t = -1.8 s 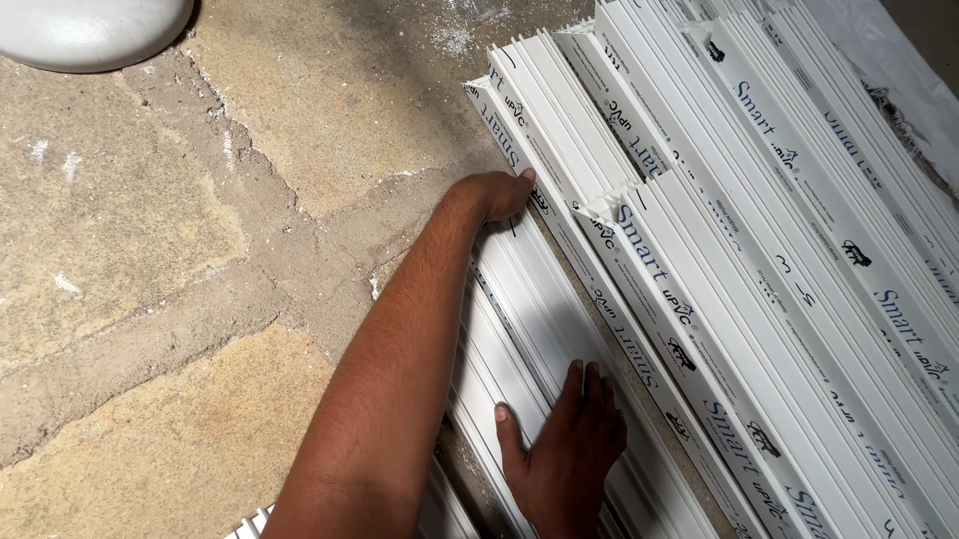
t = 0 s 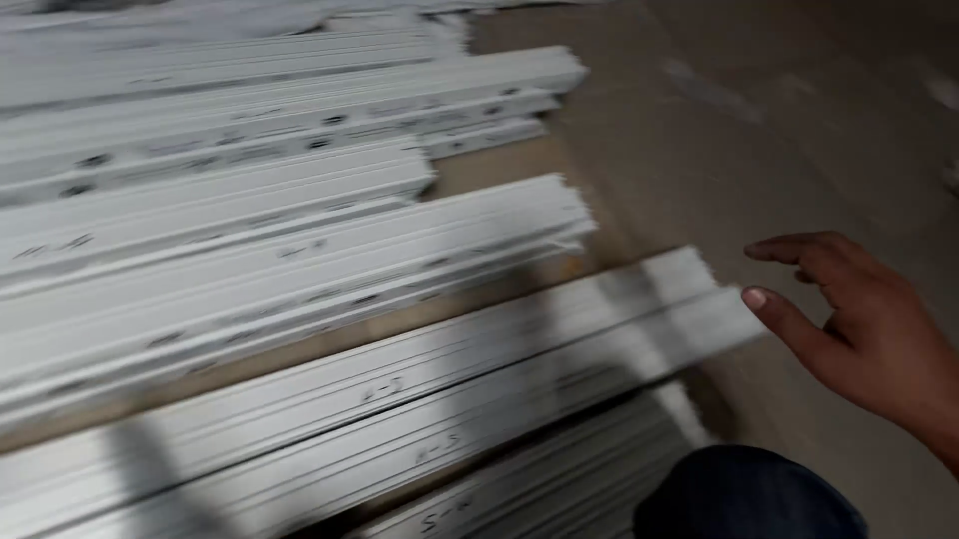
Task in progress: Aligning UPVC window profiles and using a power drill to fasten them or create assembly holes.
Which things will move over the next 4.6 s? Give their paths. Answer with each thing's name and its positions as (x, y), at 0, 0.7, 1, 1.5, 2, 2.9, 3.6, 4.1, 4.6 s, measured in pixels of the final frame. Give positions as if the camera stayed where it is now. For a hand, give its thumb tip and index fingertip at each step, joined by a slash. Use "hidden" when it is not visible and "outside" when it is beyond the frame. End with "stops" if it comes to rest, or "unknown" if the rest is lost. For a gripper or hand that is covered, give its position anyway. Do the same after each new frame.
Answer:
red and black cordless drill: hidden (508, 329) (591, 320) (646, 352) (690, 430) (599, 274) stops
handful of silver screws: hidden (717, 508) (717, 508) outside outside (650, 302) (594, 281) (595, 280) (590, 312)
left hand: (345, 470)/(302, 454) (547, 345)/(516, 335) (627, 331)/(606, 325) (643, 341)/(644, 350) (692, 389)/(678, 390) (631, 310)/(640, 334) (590, 288)/(606, 302) (596, 288)/(612, 304) (605, 311)/(611, 324)
right hand: (748, 308)/(758, 273) outside (673, 509)/(675, 465) outside outside (680, 314)/(651, 309) (612, 289)/(606, 277) (614, 290)/(608, 275) (659, 502)/(662, 501)

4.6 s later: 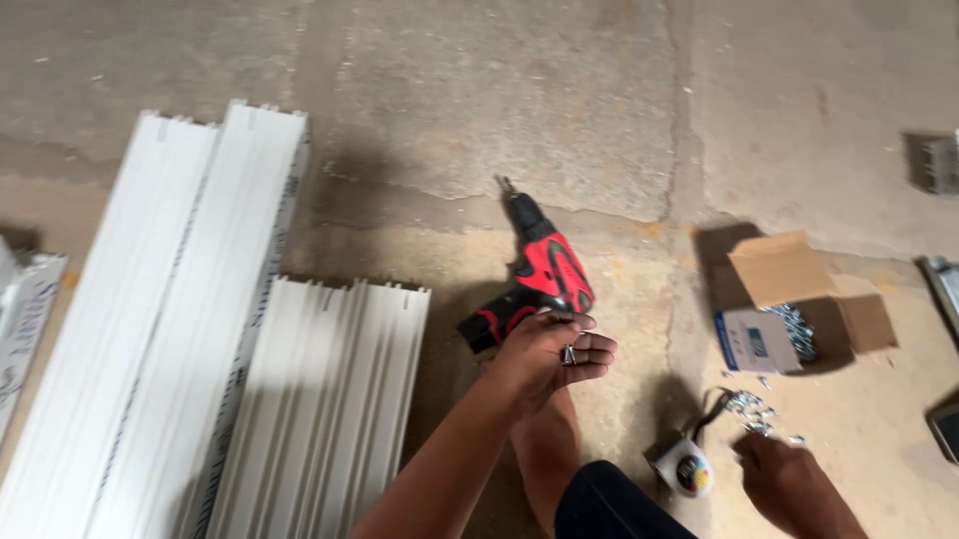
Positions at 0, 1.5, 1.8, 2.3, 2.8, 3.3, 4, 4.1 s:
red and black cordless drill: (545, 273) hidden (630, 339) (595, 316) (592, 295) (514, 306) (474, 292) (469, 288)
handful of silver screws: (569, 355) (458, 313) (469, 324) (466, 312) (462, 302) hidden hidden hidden
silver screw: hidden hidden hidden (500, 294) (494, 285) (495, 317) (489, 317) (487, 316)
left hand: (578, 324)/(593, 327) (456, 280)/(474, 288) (462, 292)/(475, 292) (474, 279)/(483, 273) (469, 268)/(479, 270) (477, 310)/(489, 316) (475, 312)/(486, 321) (476, 314)/(487, 324)

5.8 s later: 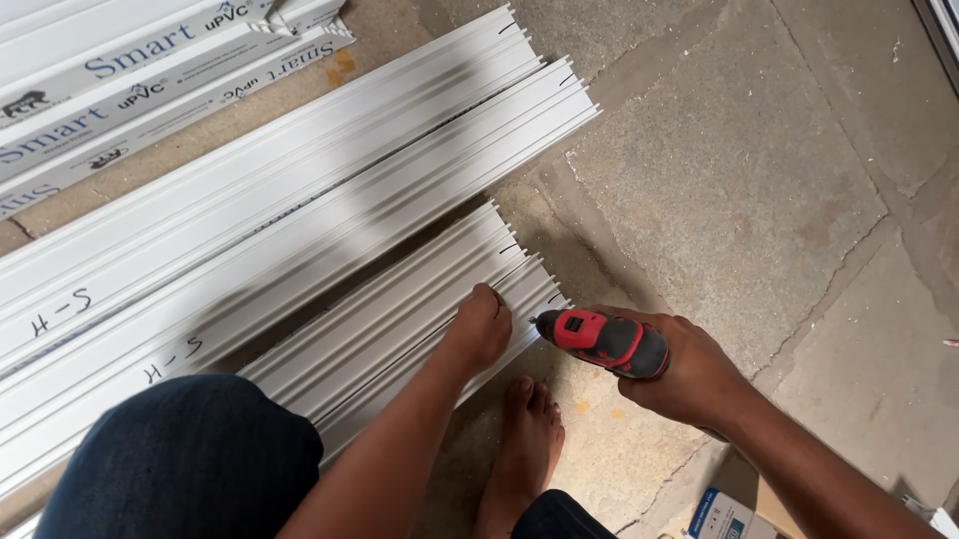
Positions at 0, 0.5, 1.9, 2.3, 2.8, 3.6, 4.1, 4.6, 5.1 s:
red and black cordless drill: (602, 338) (599, 337) (612, 335) (632, 301) (685, 291) (690, 292) (646, 299) (608, 317) (602, 312)
left hand: (503, 309)/(493, 308) (508, 298)/(503, 318) (524, 291)/(516, 302) (519, 280)/(515, 293) (508, 260)/(521, 276) (508, 260)/(527, 273) (507, 263)/(525, 282) (509, 281)/(525, 286) (513, 280)/(524, 293)
right hand: (623, 385)/(582, 313) (620, 383)/(582, 312) (633, 359)/(581, 306) (655, 341)/(609, 272) (676, 344)/(676, 318) (679, 347)/(669, 318) (640, 351)/(649, 331) (609, 363)/(608, 331) (607, 360)/(598, 319)

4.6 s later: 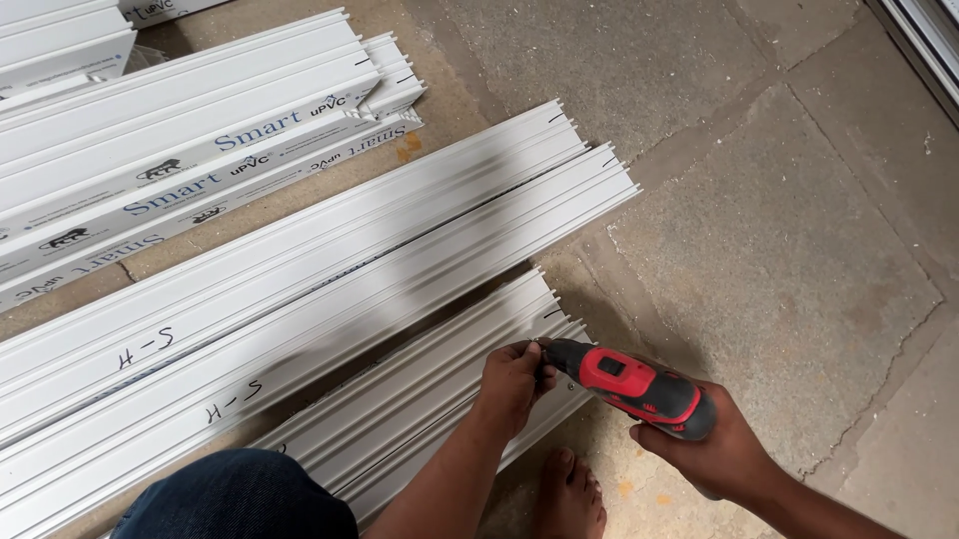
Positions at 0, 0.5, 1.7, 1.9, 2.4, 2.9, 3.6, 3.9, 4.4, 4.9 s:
red and black cordless drill: (632, 385) (627, 379) (605, 361) (606, 363) (603, 374) (603, 376) (609, 368) (602, 368) (605, 360) (589, 353)
left hand: (536, 341)/(551, 348) (540, 341)/(550, 354) (503, 319)/(499, 344) (502, 317)/(500, 343) (504, 314)/(502, 337) (503, 315)/(503, 339) (503, 311)/(504, 336) (505, 311)/(505, 335) (505, 308)/(505, 333) (508, 316)/(505, 336)
right hand: (633, 432)/(632, 400) (631, 429)/(623, 386) (638, 405)/(639, 370) (634, 405)/(643, 388) (627, 407)/(621, 382) (625, 407)/(604, 376) (636, 403)/(631, 391) (632, 403)/(624, 385) (638, 397)/(621, 370) (629, 390)/(579, 343)

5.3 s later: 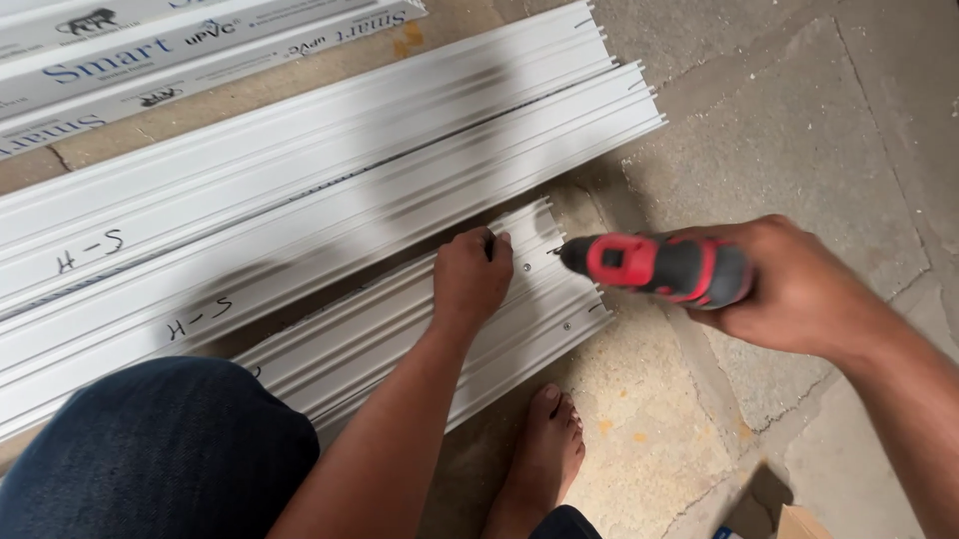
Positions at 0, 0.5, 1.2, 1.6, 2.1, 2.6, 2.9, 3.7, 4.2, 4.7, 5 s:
red and black cordless drill: (659, 266) (695, 345) (683, 343) (684, 342) (666, 344) (658, 360) (666, 356) (746, 209) (759, 152) (751, 104) (754, 134)
left hand: (505, 234)/(495, 260) (505, 233)/(495, 260) (507, 231)/(496, 258) (508, 231)/(497, 257) (509, 230)/(499, 254) (512, 233)/(502, 255) (513, 241)/(499, 262) (523, 261)/(507, 270) (509, 266)/(497, 278) (510, 244)/(502, 246) (688, 78)/(675, 80)
right hand: (682, 321)/(657, 275) (687, 389)/(694, 368) (679, 388)/(690, 367) (683, 387)/(691, 369) (665, 392)/(648, 340) (686, 386)/(630, 324) (690, 393)/(646, 316) (731, 247)/(732, 231) (755, 172)/(757, 160) (764, 135)/(753, 127) (789, 166)/(773, 158)

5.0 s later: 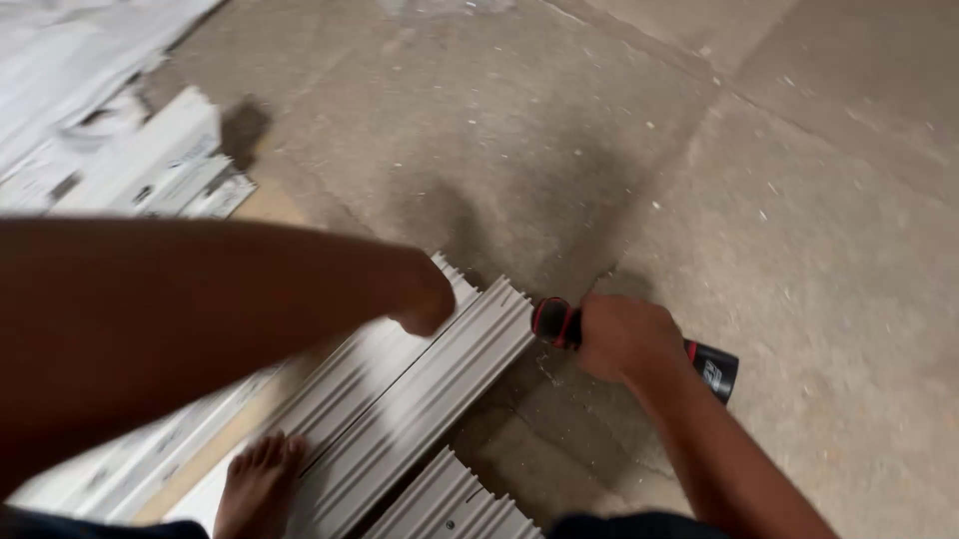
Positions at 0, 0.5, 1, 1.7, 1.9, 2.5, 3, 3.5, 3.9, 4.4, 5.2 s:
red and black cordless drill: (566, 325) (600, 373) (574, 408) (574, 412) (565, 408) (536, 413) (530, 389) (542, 342) (535, 331) (530, 320) (521, 318)
left hand: (453, 317)/(450, 315) (453, 316)/(450, 317) (458, 308)/(467, 321) (448, 293)/(458, 313) (442, 291)/(458, 306) (482, 308)/(509, 322) (495, 336)/(506, 343) (498, 272)/(496, 302) (544, 313)/(523, 306) (530, 298)/(516, 293) (516, 292)/(507, 289)
right hand: (604, 356)/(601, 339) (629, 427)/(594, 369) (551, 465)/(557, 420) (538, 466)/(552, 415) (538, 461)/(550, 407) (538, 451)/(543, 357) (522, 426)/(527, 358) (518, 397)/(535, 350) (517, 384)/(534, 353) (565, 371)/(565, 349) (555, 364)/(550, 344)

